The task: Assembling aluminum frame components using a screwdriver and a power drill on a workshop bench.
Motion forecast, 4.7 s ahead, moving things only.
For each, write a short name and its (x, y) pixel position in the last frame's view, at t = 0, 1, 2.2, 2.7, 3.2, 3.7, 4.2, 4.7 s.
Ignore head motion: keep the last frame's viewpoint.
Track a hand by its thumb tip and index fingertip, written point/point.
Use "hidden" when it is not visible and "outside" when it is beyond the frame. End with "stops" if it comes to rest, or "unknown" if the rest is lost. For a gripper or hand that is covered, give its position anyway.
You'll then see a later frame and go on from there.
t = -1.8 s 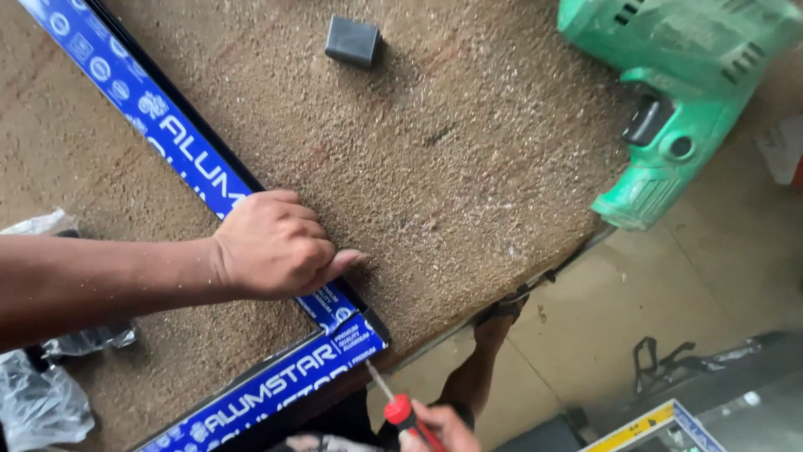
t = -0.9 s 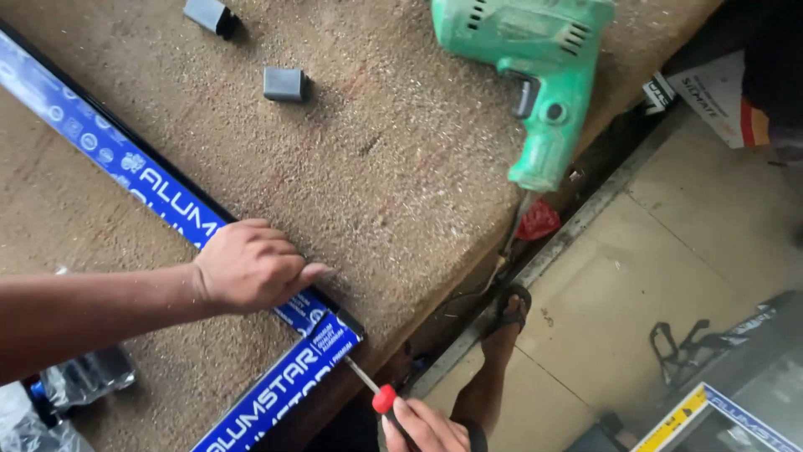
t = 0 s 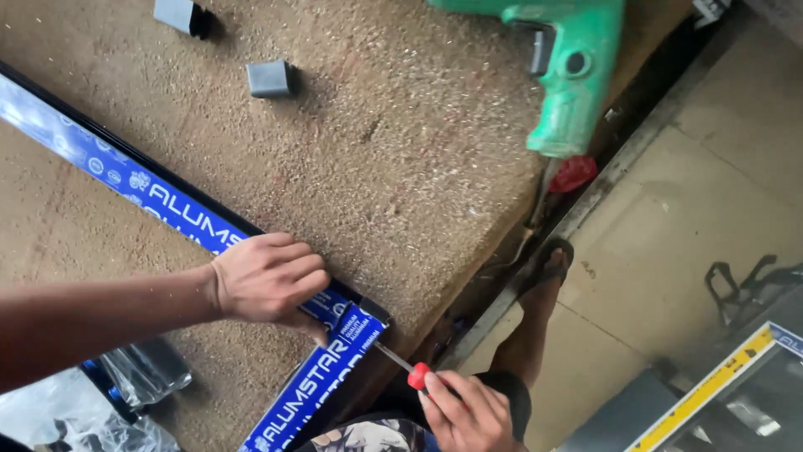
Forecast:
red and black screwdriver: (420, 375) (421, 377) (413, 370) (415, 369) (406, 367) (416, 367) (432, 362) (433, 187)
aluminum frame with blue Alumstar film: (348, 323) (346, 322) (339, 323) (339, 312) (332, 317) (332, 303) (327, 311) (314, 303)
left hand: (327, 356)/(303, 289) (344, 293)/(312, 289) (360, 314)/(308, 293) (365, 305)/(316, 283) (341, 284)/(312, 284) (359, 265)/(322, 270) (350, 269)/(312, 274) (327, 260)/(267, 236)
right hand: (423, 389)/(426, 376) (439, 401)/(423, 393) (420, 387)/(420, 379) (428, 376)/(423, 367) (414, 388)/(419, 365) (426, 372)/(414, 378) (446, 371)/(431, 367) (450, 229)/(452, 174)

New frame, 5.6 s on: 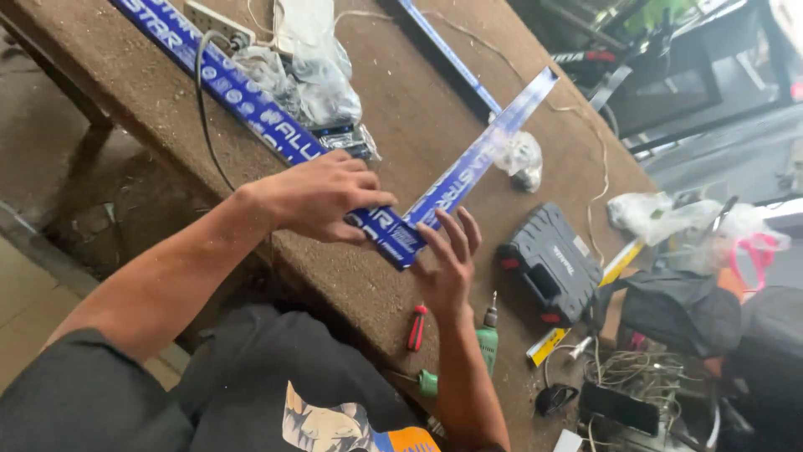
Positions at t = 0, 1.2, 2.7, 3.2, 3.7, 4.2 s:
green corded power drill: (483, 352) (483, 352) (483, 352) (477, 355) (471, 357) (284, 381)
aluminum frame with blue Alumstar film: (404, 234) outside (345, 276) (341, 277) (347, 282) (348, 265)
left hand: (370, 246)/(393, 206) outside (315, 284)/(339, 256) (326, 291)/(352, 272) (330, 300)/(352, 279) (373, 276)/(375, 259)
right hand: (400, 254)/(420, 228) outside (367, 251)/(382, 257) (464, 358)/(489, 375) (454, 349)/(443, 369) (240, 387)/(253, 378)

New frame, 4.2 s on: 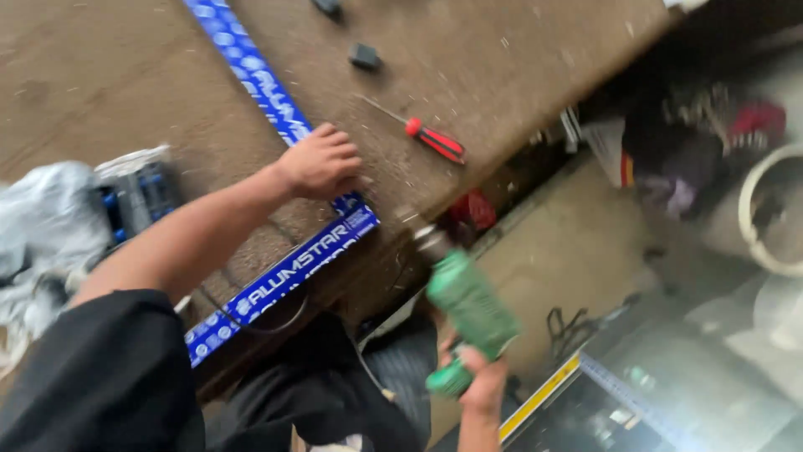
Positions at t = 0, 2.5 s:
green corded power drill: (469, 308) (386, 312)
right hand: (464, 354)/(456, 331) (417, 324)/(420, 319)

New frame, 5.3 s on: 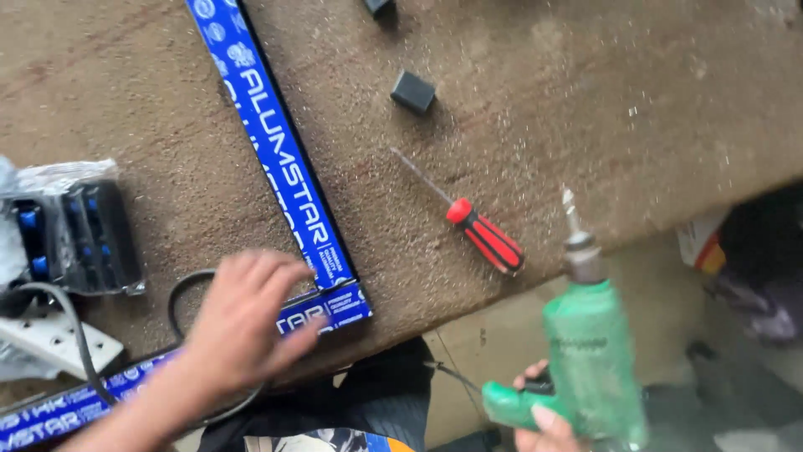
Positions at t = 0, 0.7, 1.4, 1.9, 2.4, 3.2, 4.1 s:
green corded power drill: (587, 358) (645, 197) (631, 187) (640, 166) (649, 143) stops
aluminum frame with blue Alumstar film: (334, 291) (338, 305) (330, 294) (339, 290) (335, 297) (318, 302) (311, 323)
left hand: (327, 321)/(316, 271) (350, 334)/(313, 301) (310, 204)/(257, 195) (333, 293)/(274, 252) (325, 338)/(281, 297) (301, 349)/(258, 313) (316, 344)/(258, 327)
right hand: (551, 401)/(556, 357) (625, 277)/(605, 229) (612, 270)/(586, 241) (627, 236)/(624, 211) (428, 205)/(422, 135) (261, 213)/(298, 167) (336, 326)/(361, 304)

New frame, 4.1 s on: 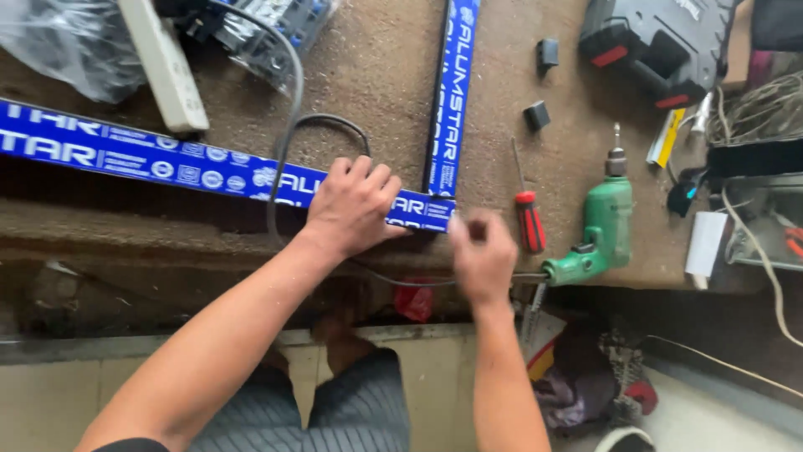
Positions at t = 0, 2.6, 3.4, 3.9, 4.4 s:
red and black screwdriver: (526, 206) (526, 206) (526, 206) (526, 206) (523, 238)
aluminum frame with blue Alumstar film: (434, 206) (440, 237) (443, 242) (441, 240) (436, 231)
right hand: (448, 219)/(464, 217) (443, 263)/(463, 263) (447, 272)/(467, 254) (443, 266)/(468, 253) (512, 269)/(531, 255)

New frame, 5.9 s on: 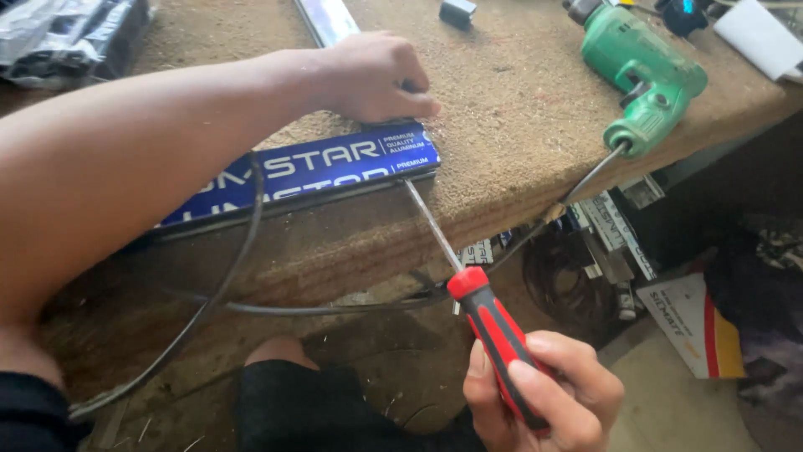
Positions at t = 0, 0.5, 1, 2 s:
red and black screwdriver: (477, 299) (470, 288) (449, 260) (438, 246)
left hand: (441, 107)/(388, 107) (455, 81)/(383, 86) (460, 94)/(392, 113) (461, 100)/(397, 112)
right hand: (478, 356)/(523, 372) (470, 340)/(512, 362) (448, 321)/(445, 337) (441, 286)/(452, 243)

